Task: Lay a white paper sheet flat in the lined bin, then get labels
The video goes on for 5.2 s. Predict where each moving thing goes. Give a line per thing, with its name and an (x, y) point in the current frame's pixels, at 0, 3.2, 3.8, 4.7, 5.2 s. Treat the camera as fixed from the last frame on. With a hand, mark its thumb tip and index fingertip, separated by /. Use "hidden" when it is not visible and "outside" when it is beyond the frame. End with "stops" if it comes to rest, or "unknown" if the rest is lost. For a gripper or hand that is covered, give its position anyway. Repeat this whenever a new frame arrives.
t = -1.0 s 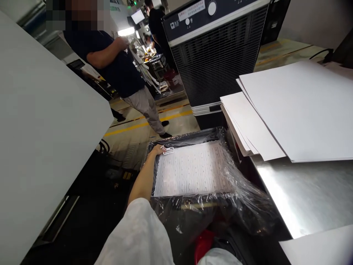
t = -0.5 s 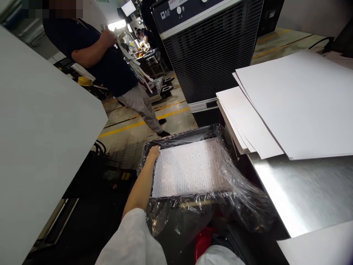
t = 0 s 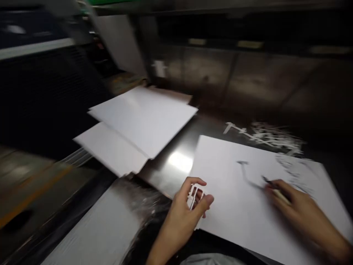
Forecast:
white paper sheet: (110, 149) (185, 153) (167, 149) (136, 197) outside
white plastic frame part: (195, 197) hidden hidden (223, 182) (223, 182)
left hand: (208, 196)/(201, 188) (120, 149)/(108, 144) (103, 152)/(91, 151) unknown
right hand: (271, 189)/(267, 192) (225, 148)/(227, 138) (219, 147)/(213, 136) unknown

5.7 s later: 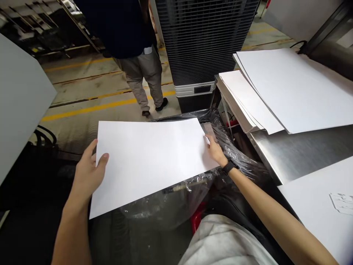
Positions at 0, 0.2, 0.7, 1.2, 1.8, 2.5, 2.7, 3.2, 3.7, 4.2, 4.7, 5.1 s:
white paper sheet: (154, 158) (167, 155) (179, 154) (181, 151) (183, 151) (181, 152) (182, 152) (182, 151) (177, 148) (176, 148) (176, 150) (175, 152)
left hand: (111, 154)/(96, 140) (129, 149)/(118, 139) (144, 146)/(138, 139) (153, 153)/(148, 146) (166, 156)/(160, 148) (155, 139)/(152, 135) (153, 140)/(151, 136) (153, 139)/(149, 134) (211, 137)/(212, 130) (210, 131)/(209, 124) (203, 129)/(199, 124) (210, 130)/(207, 124)
right hand: (202, 144)/(205, 140) (212, 146)/(213, 139) (214, 146)/(217, 139) (211, 146)/(214, 140) (207, 153)/(208, 146) (207, 152)/(208, 146) (206, 153)/(207, 146) (207, 153)/(207, 147) (205, 156)/(206, 148) (207, 157)/(209, 153) (209, 158)/(212, 157) (208, 158)/(212, 157)

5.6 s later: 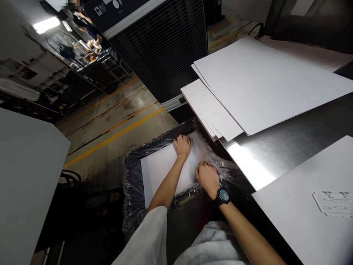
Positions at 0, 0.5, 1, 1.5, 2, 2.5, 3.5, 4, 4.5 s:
white paper sheet: (167, 169) (166, 170) (166, 171) (168, 168) (178, 162) (177, 163) (177, 164) (181, 162) (181, 165)
left hand: (191, 140)/(187, 135) (194, 138)/(190, 134) (195, 136)/(190, 133) (197, 136)/(193, 130) (201, 183)/(205, 170) (200, 175)/(202, 161) (201, 146)/(201, 141) (209, 154)/(209, 148) (171, 157)/(168, 152)
right hand: (197, 170)/(200, 168) (196, 169)/(200, 167) (196, 169)/(199, 167) (202, 174)/(201, 173) (237, 215)/(231, 214) (214, 189)/(215, 194) (204, 202)/(202, 207) (198, 197)/(195, 198) (201, 175)/(199, 173)

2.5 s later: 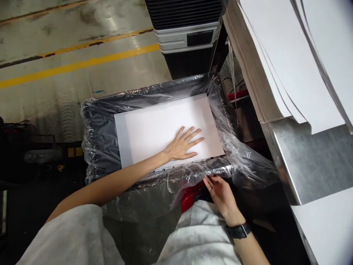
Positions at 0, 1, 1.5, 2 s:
left hand: (196, 153)/(203, 138) (206, 120)/(206, 112) (214, 131)/(214, 124) (160, 124)/(157, 116)
right hand: (211, 172)/(211, 176) (207, 192)/(201, 194) (206, 190)/(199, 188) (209, 159)/(204, 156)

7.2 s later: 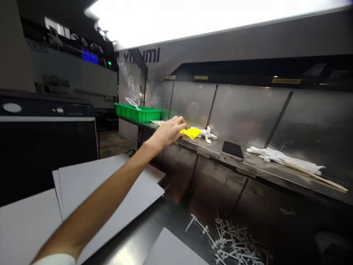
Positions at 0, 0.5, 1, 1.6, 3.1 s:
yellow label strip: (190, 132) (183, 120) (161, 240) outside (189, 259)
left hand: (182, 134)/(187, 131) (173, 116)/(176, 116) (179, 189)/(172, 190) (200, 214)/(197, 221) (188, 232)/(195, 232)

